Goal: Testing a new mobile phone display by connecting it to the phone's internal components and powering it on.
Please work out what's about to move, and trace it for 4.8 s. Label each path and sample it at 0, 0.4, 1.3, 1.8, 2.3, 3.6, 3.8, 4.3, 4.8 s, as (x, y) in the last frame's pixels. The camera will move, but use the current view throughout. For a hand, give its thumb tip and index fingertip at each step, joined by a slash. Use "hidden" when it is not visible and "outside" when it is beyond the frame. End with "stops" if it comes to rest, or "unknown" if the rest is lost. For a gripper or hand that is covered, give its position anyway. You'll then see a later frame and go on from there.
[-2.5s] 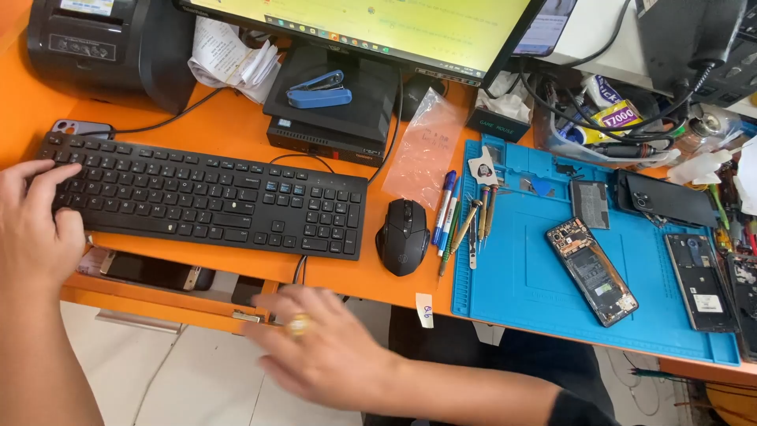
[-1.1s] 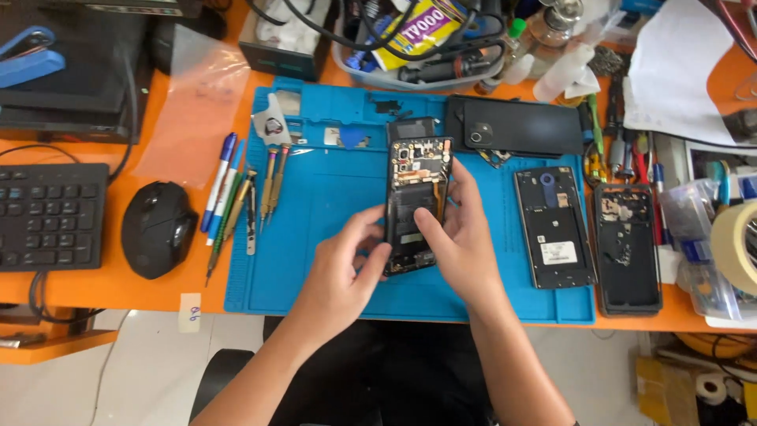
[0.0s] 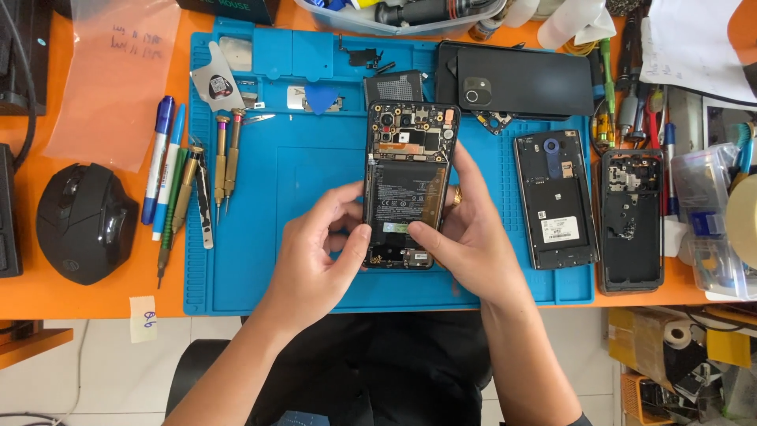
opened smartphone with exposed battery and circuit board: (408, 186) (400, 195) (421, 182) (409, 192) (332, 231) (364, 227) (368, 227) (389, 228) (394, 236)
left hand: (371, 228)/(372, 185) (359, 174)/(358, 152) (391, 173)/(372, 170) (372, 168)/(370, 177) (337, 194)/(340, 184) (352, 203)/(354, 187) (352, 199)/(351, 190) (354, 195)/(370, 168) (365, 219)/(377, 185)
right hand: (412, 222)/(447, 137) (406, 228)/(437, 139) (407, 221)/(458, 141) (399, 229)/(458, 190) (372, 247)/(428, 201) (380, 249)/(421, 171) (381, 251)/(421, 171) (388, 249)/(427, 166) (389, 257)/(418, 171)

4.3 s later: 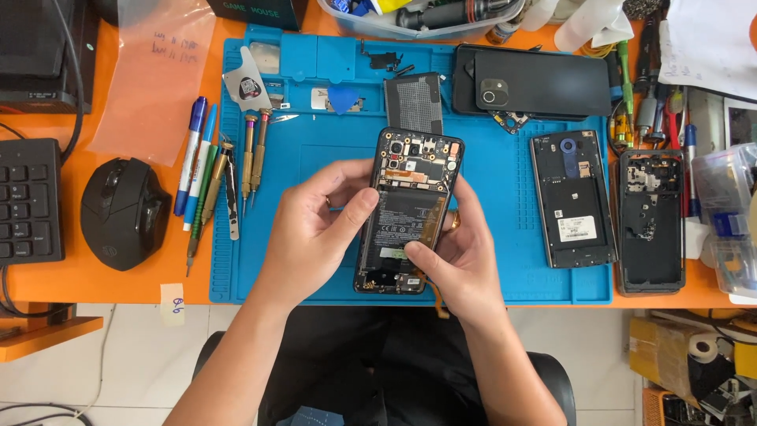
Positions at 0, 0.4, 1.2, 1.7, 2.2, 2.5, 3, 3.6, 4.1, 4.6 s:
opened smartphone with exposed battery and circuit board: (408, 212) (409, 222) (411, 210) (404, 207) (406, 206) (402, 208) (391, 214) (385, 219) (378, 230) (372, 218)
left hand: (374, 188)/(389, 164) (383, 211)/(395, 179) (372, 206)/(369, 199) (374, 211)/(364, 156) (370, 215)/(362, 164) (386, 216)/(370, 153) (398, 208)/(376, 158) (400, 201)/(388, 171) (386, 210)/(379, 187) (382, 214)/(367, 168)
right hand: (404, 244)/(444, 164) (405, 250)/(434, 169) (405, 245)/(445, 171) (425, 230)/(443, 169) (427, 232)/(446, 171) (429, 257)/(441, 174) (400, 250)/(433, 177) (398, 258)/(433, 186) (410, 258)/(429, 196) (406, 208)/(413, 223)

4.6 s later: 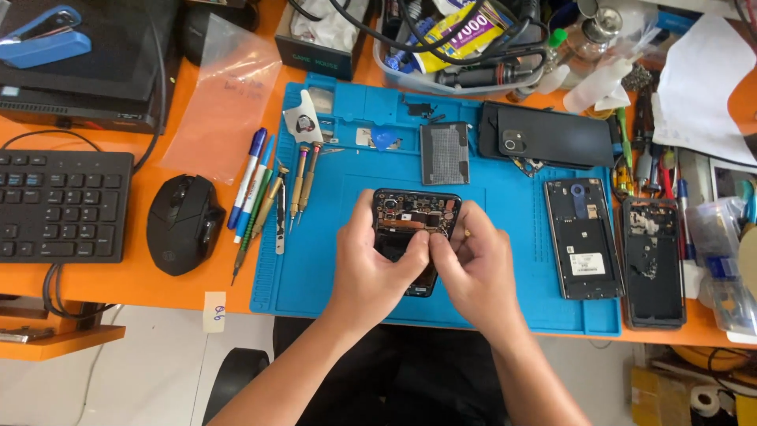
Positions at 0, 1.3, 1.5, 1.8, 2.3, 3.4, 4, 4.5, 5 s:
opened smartphone with exposed battery and circuit board: (412, 240) (427, 247) (426, 251) (429, 252) (441, 257) (444, 261) (440, 254) stops
left hand: (424, 236)/(413, 195) (415, 223)/(428, 209) (410, 230)/(422, 216) (412, 241)/(423, 217) (424, 252)/(435, 236) (420, 261)/(418, 262) (416, 255)/(414, 258) (411, 250)/(426, 223) (416, 250)/(429, 223)
right hand: (440, 234)/(446, 248) (454, 236)/(458, 249) (447, 245)/(450, 246) (454, 244)/(469, 264) (432, 247)/(442, 225) (426, 258)/(450, 252) (425, 254)/(451, 245) (424, 241)/(447, 231) (423, 248)/(449, 222)

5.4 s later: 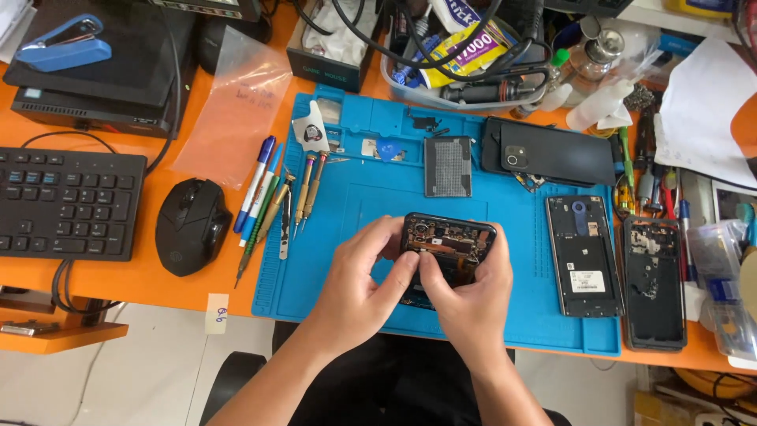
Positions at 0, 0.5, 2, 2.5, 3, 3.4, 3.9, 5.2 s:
opened smartphone with exposed battery and circuit board: (442, 259) (438, 259) (424, 257) (538, 213) (529, 222) (509, 231) (501, 226) (502, 250)
left hand: (418, 253)/(426, 240) (407, 251)/(418, 237) (418, 283)/(411, 254) (430, 199)/(438, 161) (491, 184)/(499, 170) (483, 258)/(476, 213) (471, 253)/(464, 210) (426, 262)/(416, 264)
right hand: (426, 252)/(449, 239) (418, 253)/(444, 235) (448, 278)/(448, 232) (568, 250)/(539, 199) (574, 246)/(519, 208) (541, 254)/(501, 220) (533, 252)/(499, 222) (485, 302)/(497, 220)

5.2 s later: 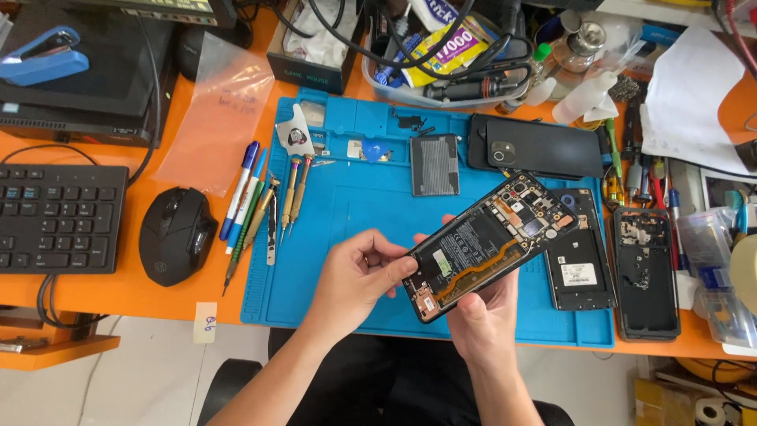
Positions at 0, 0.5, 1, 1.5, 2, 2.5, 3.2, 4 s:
opened smartphone with exposed battery and circuit board: (487, 246) (465, 212) (486, 211) (487, 213) (480, 211) (477, 204) (469, 204) (462, 213)
tiny phone component: hidden (390, 241) (387, 152) stops
left hand: (413, 261)/(404, 263) (394, 226)/(393, 235) (372, 170)/(378, 172) (354, 145)/(360, 147) (329, 199)/(335, 193) (382, 168)/(382, 167) (425, 248)/(408, 228) (402, 272)/(384, 259)
right hand: (470, 300)/(482, 216) (451, 248)/(464, 186) (470, 239)/(490, 185) (476, 243)/(489, 185) (478, 243)/(481, 185) (462, 239)/(474, 177) (456, 239)/(459, 182) (452, 257)/(437, 199)

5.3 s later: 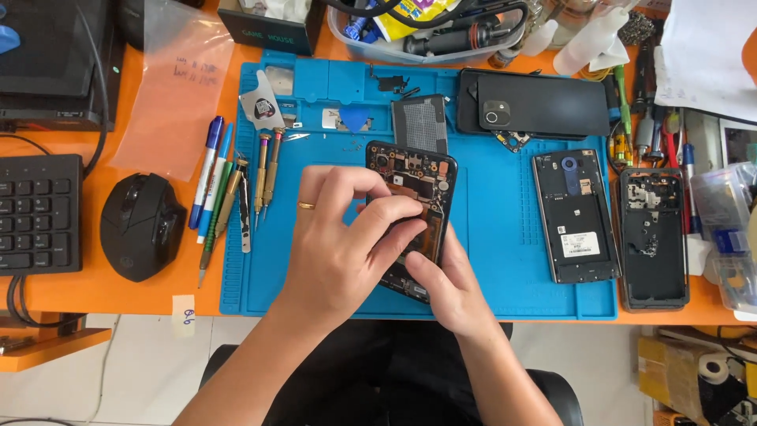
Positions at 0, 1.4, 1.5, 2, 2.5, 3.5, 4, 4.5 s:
opened smartphone with exposed battery and circuit board: (409, 221) (401, 227) (404, 229) (401, 225) (390, 232) (418, 219) (424, 228) (429, 232)
left hand: (425, 212)/(415, 202) (385, 209)/(372, 206) (383, 212)/(363, 213) (417, 206)/(416, 207) (373, 175)/(370, 207) (399, 203)/(397, 188) (387, 205)/(369, 185) (383, 213)/(369, 197)
right hand: (410, 253)/(405, 194) (404, 258)/(386, 200) (408, 257)/(389, 203) (409, 254)/(402, 200) (385, 265)/(373, 222) (432, 250)/(426, 198) (429, 262)/(423, 203) (439, 264)/(396, 211)

